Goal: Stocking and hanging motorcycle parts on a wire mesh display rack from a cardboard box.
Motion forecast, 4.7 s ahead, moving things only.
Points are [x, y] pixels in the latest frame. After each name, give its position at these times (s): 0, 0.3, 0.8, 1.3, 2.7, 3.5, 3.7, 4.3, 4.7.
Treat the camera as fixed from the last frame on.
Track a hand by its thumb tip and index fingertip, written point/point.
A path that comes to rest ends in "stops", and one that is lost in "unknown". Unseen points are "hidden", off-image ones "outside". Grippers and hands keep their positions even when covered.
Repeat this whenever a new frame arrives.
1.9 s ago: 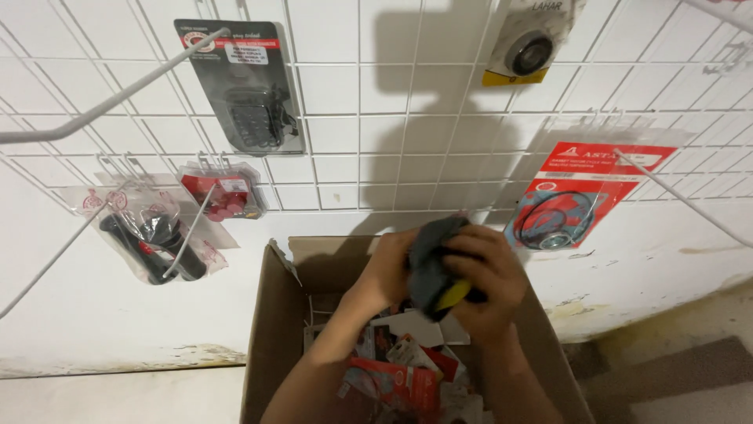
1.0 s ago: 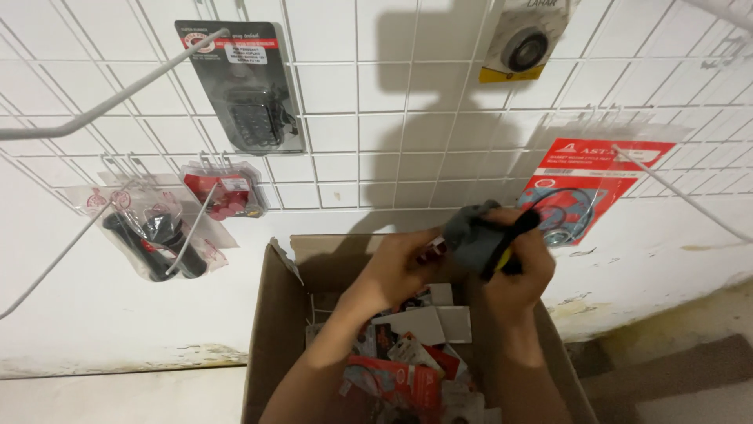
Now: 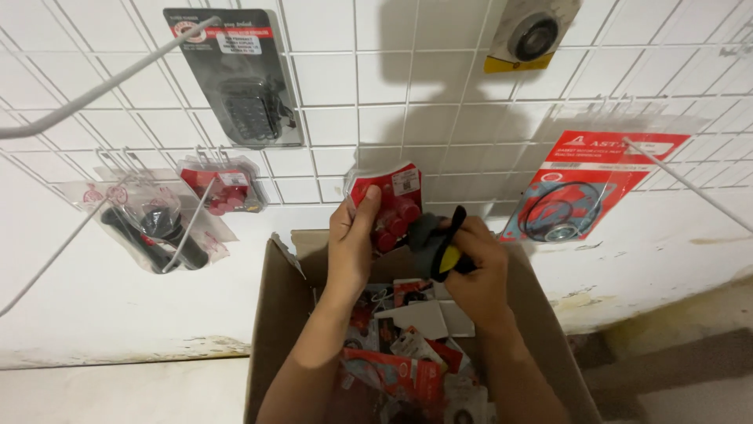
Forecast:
gray and yellow cleaning cloth: [438, 247] [468, 242] [441, 253] [455, 249] [426, 288] [425, 287] [475, 247] [461, 259] [456, 261]
red packet of small parts: [389, 210] [419, 224] [410, 219] [400, 217] [437, 221] [444, 223] [435, 265] [425, 277] hidden
left hand: [374, 191]/[393, 197] [411, 209]/[425, 215] [379, 191]/[432, 189] [359, 202]/[383, 158] [426, 216]/[456, 194] [421, 213]/[459, 228] [423, 224]/[450, 252] [428, 226]/[456, 235] [422, 224]/[447, 239]
right hand: [453, 261]/[449, 240] [473, 245]/[478, 231] [444, 268]/[441, 249] [452, 259]/[457, 235] [431, 271]/[437, 257] [429, 276]/[432, 269] [461, 240]/[480, 229] [454, 257]/[462, 248] [450, 258]/[457, 248]

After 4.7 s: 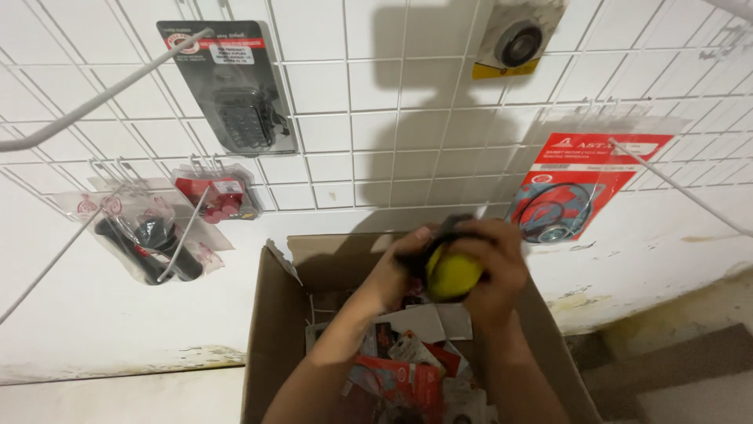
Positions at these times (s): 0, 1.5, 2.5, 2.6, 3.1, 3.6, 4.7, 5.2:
gray and yellow cleaning cloth: [448, 264] [452, 266] [443, 278] [465, 254] [461, 263] [459, 261] [453, 245] [444, 246]
red packet of small parts: hidden [415, 279] [417, 267] [417, 266] [424, 272] hidden [406, 241] [380, 220]
left hand: [414, 228]/[440, 243] [415, 227]/[443, 232] [424, 233]/[445, 241] [418, 230]/[441, 236] [427, 237]/[445, 235] [435, 244]/[447, 236] [401, 219]/[409, 240] [366, 202]/[383, 207]
right hand: [443, 261]/[449, 251] [446, 261]/[449, 254] [438, 265]/[446, 257] [454, 253]/[460, 244] [460, 256]/[466, 241] [453, 250]/[460, 241] [460, 253]/[458, 222] [440, 249]/[448, 226]

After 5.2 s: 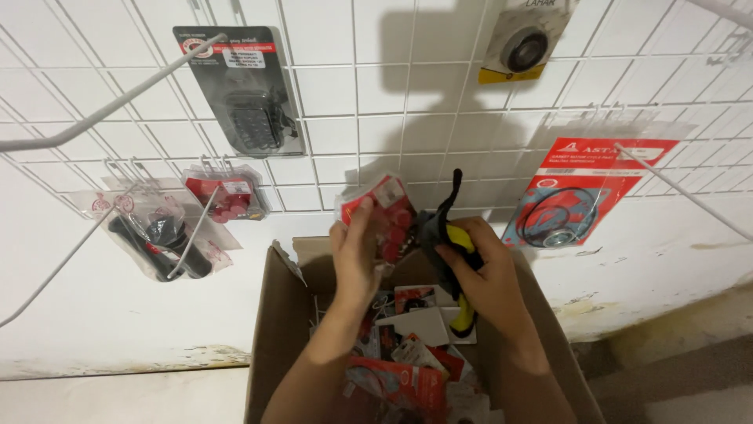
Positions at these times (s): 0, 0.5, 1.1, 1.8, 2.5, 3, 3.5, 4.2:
gray and yellow cleaning cloth: [448, 247] [450, 248] [427, 258] [421, 265] [452, 243] [444, 244] [446, 244] [474, 236]
red packet of small parts: [385, 220] [393, 228] [390, 221] [400, 226] [426, 264] [414, 246] [415, 249] [425, 257]
left hand: [371, 203]/[388, 208] [382, 206]/[391, 211] [359, 205]/[396, 187] [376, 231]/[393, 206] [412, 220]/[434, 214] [407, 204]/[442, 217] [403, 209]/[436, 217] [411, 213]/[443, 226]
right hand: [445, 250]/[452, 227] [446, 248]/[453, 226] [442, 280]/[426, 249] [432, 280]/[421, 247] [463, 258]/[449, 225] [464, 251]/[448, 223] [466, 248]/[452, 220] [487, 245]/[478, 210]

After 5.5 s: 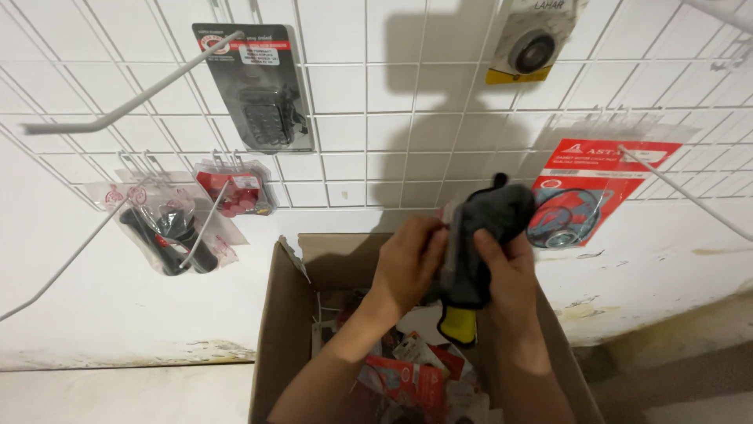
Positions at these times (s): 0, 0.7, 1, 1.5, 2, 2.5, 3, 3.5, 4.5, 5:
gray and yellow cleaning cloth: [476, 247] [431, 285] [439, 269] [451, 246] [474, 232] [444, 243] [426, 277] [425, 285] [421, 276] [440, 250]
red packet of small parts: [448, 241] [442, 231] [445, 229] [422, 252] [422, 261] [401, 237] [411, 231] [430, 232] [435, 229] [412, 256]
left hand: [446, 235]/[442, 219] [428, 222]/[441, 232] [434, 226]/[436, 240] [423, 227]/[435, 231] [413, 225]/[428, 234] [394, 221]/[398, 208] [385, 222]/[397, 209] [413, 234]/[424, 214] [424, 221]/[433, 235] [416, 222]/[423, 240]
right hand: [486, 231]/[490, 212] [438, 290]/[443, 260] [450, 272]/[460, 251] [461, 268]/[452, 233] [471, 242]/[480, 222] [448, 253]/[451, 233] [453, 278]/[442, 251] [431, 290]/[421, 274] [434, 287]/[437, 263] [449, 265]/[450, 249]

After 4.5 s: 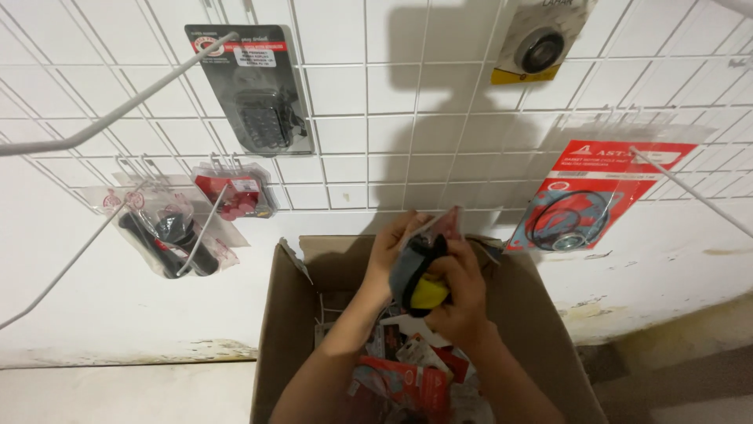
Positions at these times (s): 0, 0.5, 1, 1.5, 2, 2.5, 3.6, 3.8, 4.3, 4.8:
gray and yellow cleaning cloth: [420, 278] [440, 251] [474, 236] [442, 256] [448, 249] [444, 261] [473, 246] [489, 251] [483, 251] [482, 277]
red packet of small parts: [435, 230] [412, 257] [429, 262] [418, 263] [420, 262] hidden [415, 233] [440, 257] [431, 264] [418, 279]
left hand: [423, 221]/[433, 235] [416, 222]/[423, 241] [423, 230]/[432, 240] [428, 231]/[430, 235] [430, 234]/[427, 242] [426, 232]/[436, 226] [415, 218]/[418, 207] [447, 249]/[445, 246] [439, 262]/[442, 255] [428, 286]/[436, 270]
right hand: [434, 288]/[436, 264] [449, 266]/[450, 250] [460, 240]/[476, 224] [443, 256]/[457, 239] [460, 271]/[451, 233] [448, 272]/[446, 238] [495, 243]/[506, 216] [484, 241]/[493, 228] [476, 246]/[484, 235] [466, 275]/[471, 264]

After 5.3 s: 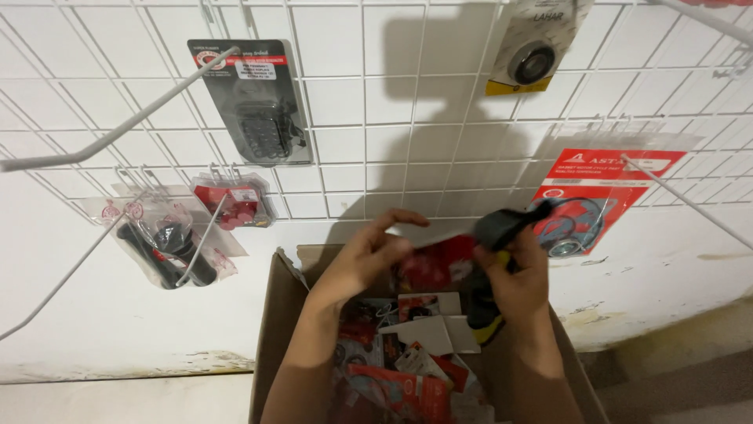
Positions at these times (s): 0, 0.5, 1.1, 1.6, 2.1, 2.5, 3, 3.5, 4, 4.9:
gray and yellow cleaning cloth: [492, 261] [479, 254] [470, 281] [472, 309] [473, 315] [473, 302] [470, 306] [478, 295] [470, 295] [461, 318]
red packet of small parts: [435, 263] [421, 245] [411, 260] [422, 293] [424, 299] [436, 298] [431, 301] [425, 275] [432, 263] [411, 298]
left hand: [413, 258]/[423, 231] [420, 261]/[404, 211] [411, 276]/[404, 215] [421, 310]/[428, 266] [424, 313]/[428, 273] [439, 315]/[437, 281] [455, 286]/[440, 273] [417, 245]/[410, 236] [426, 243]/[414, 243] [432, 278]/[419, 258]
right hand: [472, 256]/[481, 234] [483, 239]/[479, 230] [485, 268]/[464, 242] [453, 282]/[454, 281] [460, 288]/[457, 277] [460, 275]/[467, 282] [463, 270]/[463, 274] [482, 263]/[481, 267] [483, 257]/[476, 246] [449, 282]/[456, 288]

